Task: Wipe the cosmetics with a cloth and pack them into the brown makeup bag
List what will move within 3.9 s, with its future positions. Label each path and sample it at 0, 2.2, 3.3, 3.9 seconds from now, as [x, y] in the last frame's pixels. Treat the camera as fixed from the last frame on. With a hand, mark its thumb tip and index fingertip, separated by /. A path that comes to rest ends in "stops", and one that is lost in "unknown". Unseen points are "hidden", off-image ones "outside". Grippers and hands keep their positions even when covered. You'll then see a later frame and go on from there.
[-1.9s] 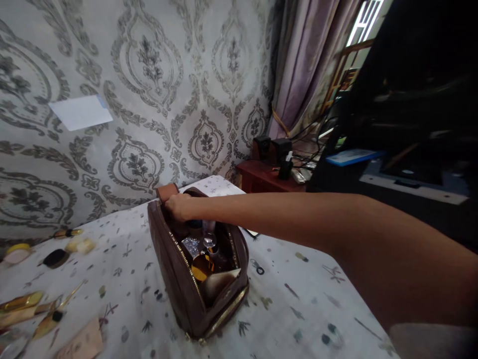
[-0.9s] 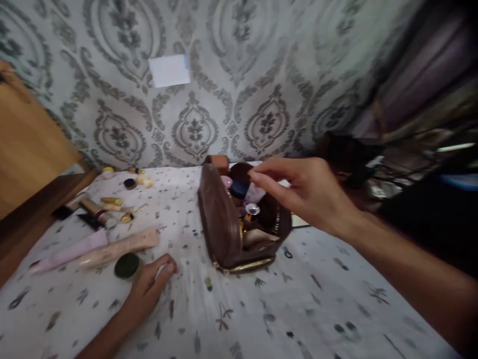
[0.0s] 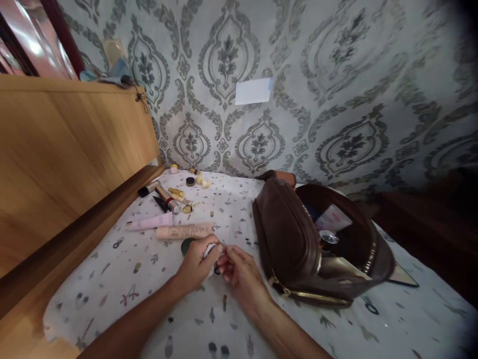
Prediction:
gold cosmetic tube: [176, 192] [185, 189] [221, 257] [187, 216]
left hand: [222, 244]/[219, 258] [192, 185]/[186, 186] [214, 247]/[220, 251] [180, 210]/[183, 211]
right hand: [226, 242]/[223, 255] [214, 256]/[215, 271] [228, 249]/[221, 253] [229, 248]/[221, 249]

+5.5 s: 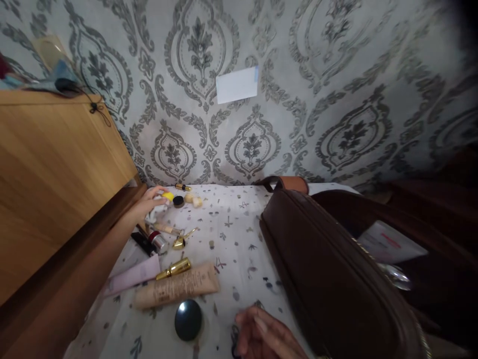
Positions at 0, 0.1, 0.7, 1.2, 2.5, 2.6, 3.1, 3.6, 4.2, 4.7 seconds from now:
white cloth: [155, 212] [161, 219] outside outside outside outside outside outside outside outside
small jar with yellow lid: [167, 198] [172, 204] outside hidden outside outside outside outside outside outside
left hand: [170, 200]/[168, 193] [173, 206]/[172, 194] outside/[261, 329] outside outside outside outside outside/[269, 352] outside outside

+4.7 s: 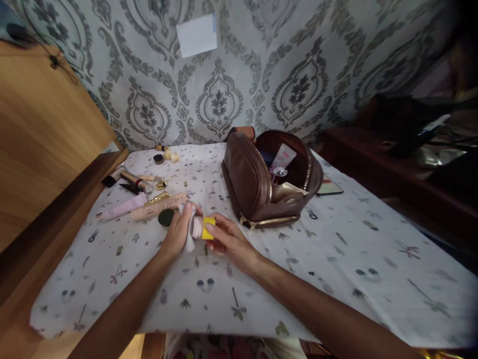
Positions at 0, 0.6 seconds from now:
right hand: [206, 222]/[206, 229] [201, 234]/[209, 220]

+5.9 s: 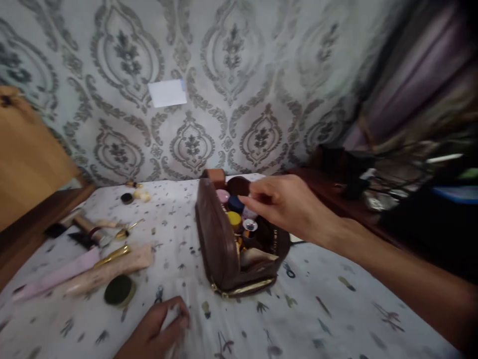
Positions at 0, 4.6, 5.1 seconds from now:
white cloth: [173, 320] [77, 325] [88, 334]
foundation bottle with black cap: [61, 227] outside outside
left hand: [185, 313]/[183, 324] [116, 323]/[90, 329] [123, 319]/[130, 305]
right hand: [236, 195]/[266, 210] [161, 316]/[155, 297] [166, 340]/[167, 323]

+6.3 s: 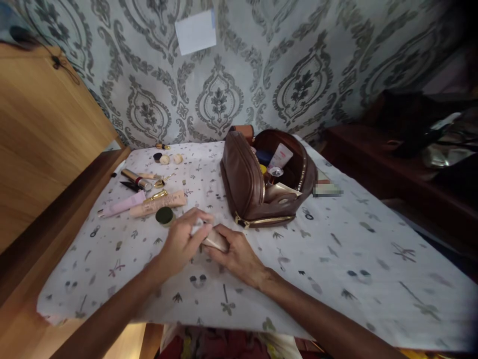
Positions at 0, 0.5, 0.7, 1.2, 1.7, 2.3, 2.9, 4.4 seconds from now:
white cloth: [199, 227] [196, 237] [197, 234] [196, 232] [196, 232] [197, 232] hidden [190, 231]
foundation bottle with black cap: [212, 238] [211, 236] [209, 236] [204, 222] [202, 216] [207, 213] [202, 221] [212, 227]
left hand: [205, 216]/[210, 221] [185, 196]/[202, 207] [187, 193]/[200, 209] [183, 193]/[201, 200] [181, 195]/[207, 209] [190, 199]/[200, 208] unknown
right hand: [206, 247]/[212, 245] [208, 241]/[210, 252] [206, 245]/[205, 243] [208, 233]/[203, 237] [202, 230]/[200, 227] [202, 224]/[201, 222] [201, 230]/[203, 225] [206, 234]/[206, 221]

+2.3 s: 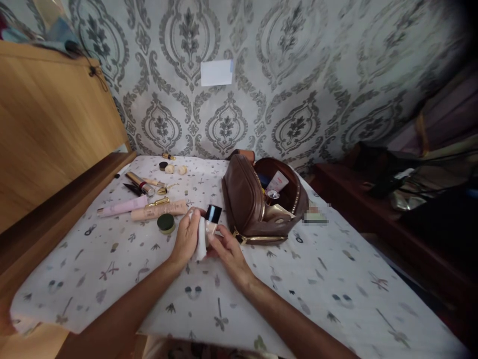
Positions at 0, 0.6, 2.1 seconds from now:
foundation bottle with black cap: [212, 223] [206, 230] [214, 237]
right hand: [207, 233]/[205, 232] [206, 238]/[206, 235] [209, 243]/[209, 230]

